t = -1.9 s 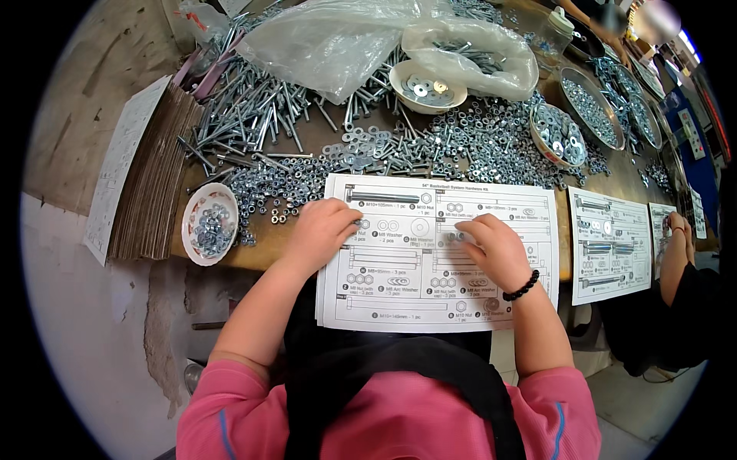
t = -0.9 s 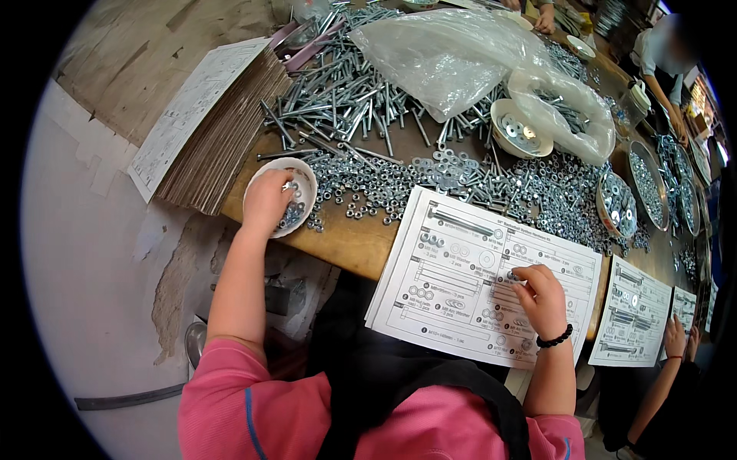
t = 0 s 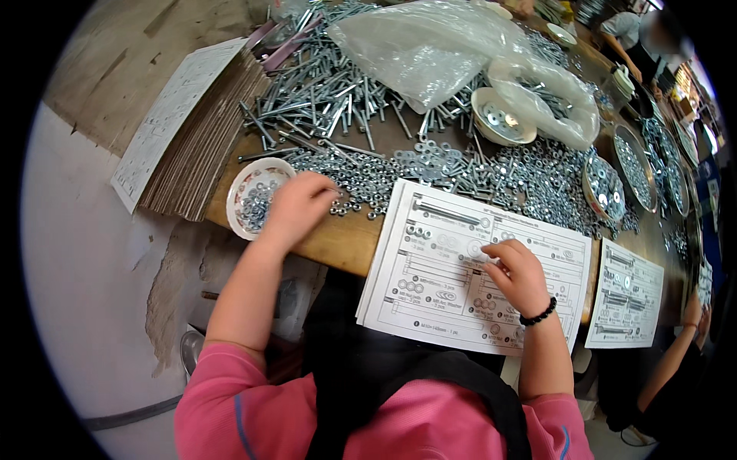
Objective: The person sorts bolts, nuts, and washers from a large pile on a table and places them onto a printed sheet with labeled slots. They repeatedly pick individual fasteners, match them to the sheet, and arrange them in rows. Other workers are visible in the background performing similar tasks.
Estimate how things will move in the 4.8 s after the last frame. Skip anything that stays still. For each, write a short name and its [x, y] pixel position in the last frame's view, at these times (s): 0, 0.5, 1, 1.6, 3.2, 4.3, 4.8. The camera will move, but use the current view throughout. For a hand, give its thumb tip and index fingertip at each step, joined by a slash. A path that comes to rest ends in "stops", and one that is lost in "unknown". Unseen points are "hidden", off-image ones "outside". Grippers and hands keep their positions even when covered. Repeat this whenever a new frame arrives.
pair of small flat washers: [335, 192] [443, 236] [439, 240] [440, 239] [447, 240] stops
large flat washer: hidden hidden hidden hidden [487, 120] [473, 252] [474, 247]
left hand: [332, 195]/[329, 188] [441, 243]/[439, 231] [424, 247]/[437, 241] [426, 246]/[437, 243] [391, 250]/[398, 231] [392, 245]/[398, 227] [387, 233]/[391, 213]
right hand: [485, 268]/[486, 252] [472, 257]/[468, 247] [464, 258]/[455, 247] [452, 241]/[453, 237] [487, 131]/[492, 121] [487, 265]/[476, 253] [495, 259]/[484, 245]

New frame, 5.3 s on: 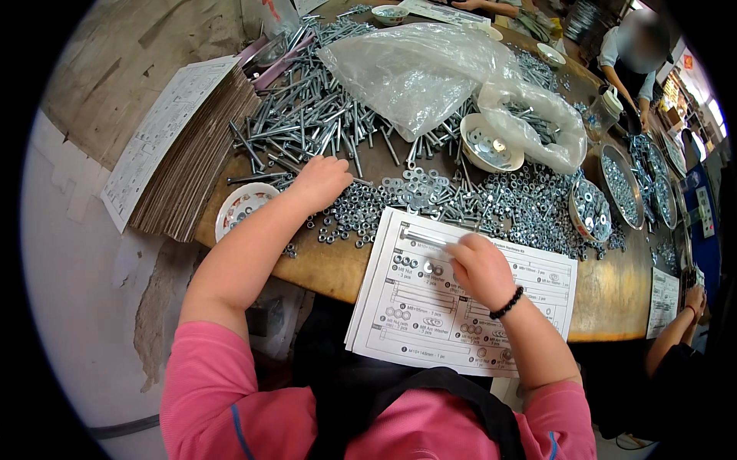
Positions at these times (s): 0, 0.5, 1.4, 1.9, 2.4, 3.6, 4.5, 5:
pair of steel bolts: [351, 179] [361, 169] [404, 240] [404, 297] [425, 302] stops
steel hex bolt: [389, 146] [388, 144] [454, 241] [416, 297] [431, 296] stops
bunch of three steel bolts: hidden hidden hidden hidden hidden [353, 138] [351, 109] [466, 212]
left hand: [336, 185]/[340, 186] [357, 182]/[360, 181] [382, 232]/[389, 224] [395, 306]/[395, 294] [401, 303]/[409, 285] [345, 150]/[348, 151] [360, 110]/[364, 105] [477, 222]/[484, 210]
right hand: [454, 260]/[447, 251] [396, 166]/[401, 162] [470, 235]/[470, 229] [425, 306]/[422, 297] [444, 319]/[455, 297] [455, 310]/[459, 295] [468, 272]/[468, 260] [470, 248]/[465, 241]

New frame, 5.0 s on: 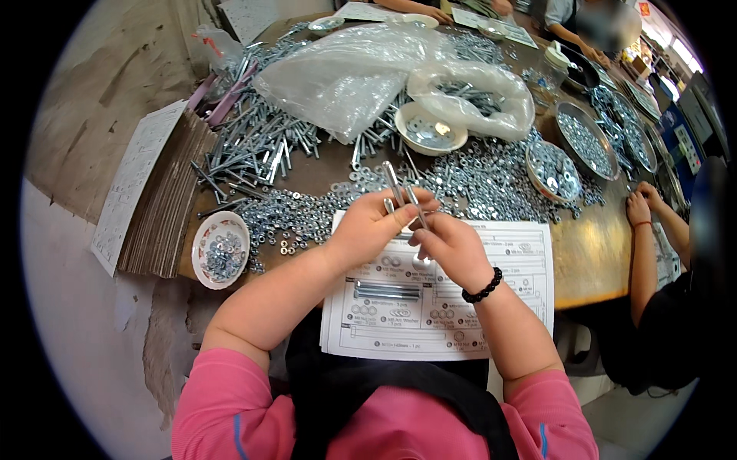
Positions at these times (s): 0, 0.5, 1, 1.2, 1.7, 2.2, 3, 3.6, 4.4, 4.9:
bunch of three steel bolts: [404, 200] [467, 250] [480, 294] [475, 303] [465, 293] stops
short steel bolt: hidden hidden hidden hidden hidden hidden [430, 207] [469, 250] [505, 283] [507, 282]
small hex nut: hidden hidden hidden hidden hidden hidden [456, 211] [511, 248] [526, 282] [525, 282]
left hand: [412, 206]/[422, 193] [465, 261]/[472, 255] [449, 298]/[461, 291] [444, 306]/[447, 298] [441, 304]/[445, 287] [442, 302]/[447, 282] [420, 206]/[427, 203] [463, 255]/[460, 249] [499, 284]/[496, 280] [400, 250]/[401, 242]
right hand: [415, 234]/[412, 228] [480, 258]/[465, 256] [514, 297]/[516, 288] [503, 308]/[506, 299] [484, 299]/[489, 286] [486, 301]/[487, 286] [456, 221]/[460, 213] [510, 251]/[514, 250] [521, 289]/[523, 280] [548, 196]/[552, 190]

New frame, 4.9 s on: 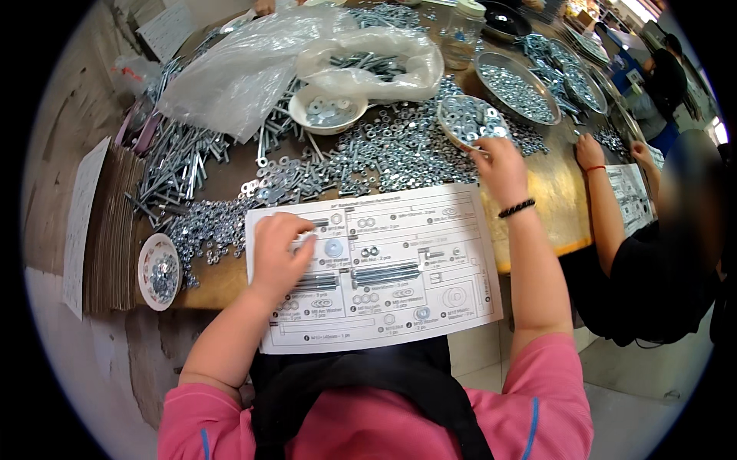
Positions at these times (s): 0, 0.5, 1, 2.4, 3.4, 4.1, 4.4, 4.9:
large hex nut: hidden hidden hidden [529, 165] [339, 219] stops
large hex nut: hidden hidden hidden hidden hidden [399, 310] [402, 313] [415, 312]
left hand: [309, 240]/[308, 231] [253, 266]/[252, 262] [255, 264]/[255, 262] [252, 268]/[252, 265] [252, 267]/[252, 263] [250, 265]/[250, 260] [250, 264]/[250, 262] [197, 216]/[189, 201]
right hand: [474, 153]/[478, 146] [474, 131]/[483, 123] [472, 123]/[478, 115] [527, 168]/[529, 165] [349, 222]/[349, 213] [396, 322]/[391, 312] [401, 323]/[395, 311] [389, 304]/[381, 280]

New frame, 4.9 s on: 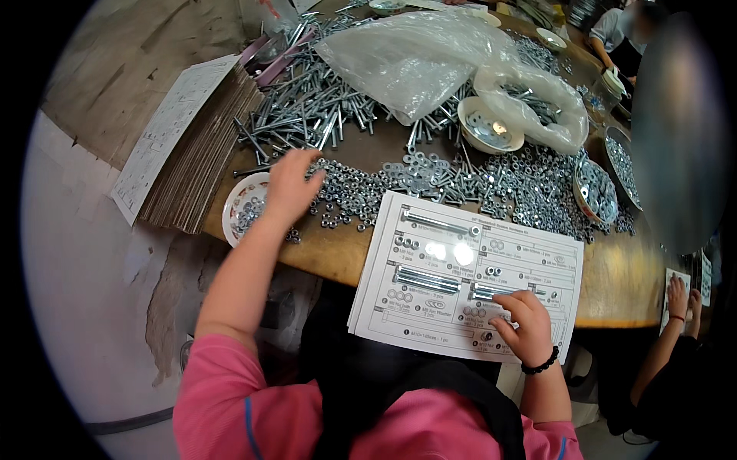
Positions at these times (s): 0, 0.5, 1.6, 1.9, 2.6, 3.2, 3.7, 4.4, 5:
printed hardware kit sheet: [471, 278] [471, 278] [471, 278] [471, 278] [471, 278] [477, 289] [500, 292] [590, 314] [611, 304]
long steel hex bolt: [250, 138] [249, 125] [413, 318] [420, 321] [611, 334] stops
left hand: [321, 173]/[317, 155] [271, 132]/[269, 132] [383, 320]/[387, 298] [381, 325]/[388, 308] [366, 285]/[370, 261] [361, 265]/[366, 251] [395, 269]/[400, 259] [530, 326]/[536, 304] [453, 318]/[471, 297]
right hand: [492, 322]/[497, 299] [482, 320]/[483, 298] [425, 328]/[423, 318] [465, 316]/[464, 307] [531, 320]/[538, 307] [570, 338]/[577, 325] [585, 337]/[589, 325] [587, 357]/[586, 340] [616, 339]/[613, 324]

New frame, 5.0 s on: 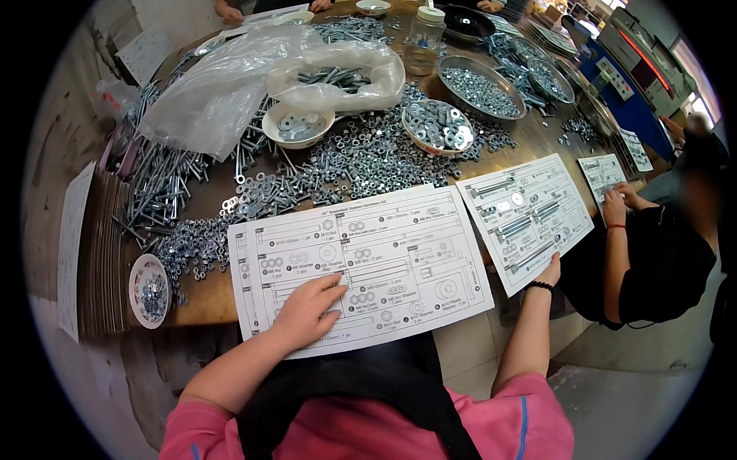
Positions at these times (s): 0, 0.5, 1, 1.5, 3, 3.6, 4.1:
printed hardware kit sheet: [364, 271] [363, 277] [345, 275] stops
short steel bolt: hidden hidden hidden [287, 203] [400, 254] stops
small hex nut: hidden hidden hidden hidden [441, 186] [423, 249] [421, 251]
left hand: [337, 314]/[343, 288] [267, 295]/[258, 269] [256, 289]/[244, 264] [283, 209]/[283, 197] [400, 257]/[394, 256] [400, 259]/[395, 255] [337, 265]/[335, 242]
right hand: [555, 250]/[544, 238] [555, 244]/[558, 235] [450, 247]/[456, 224] [423, 245]/[424, 223] [442, 192]/[443, 187] [426, 254]/[428, 245] [419, 228]/[421, 218]

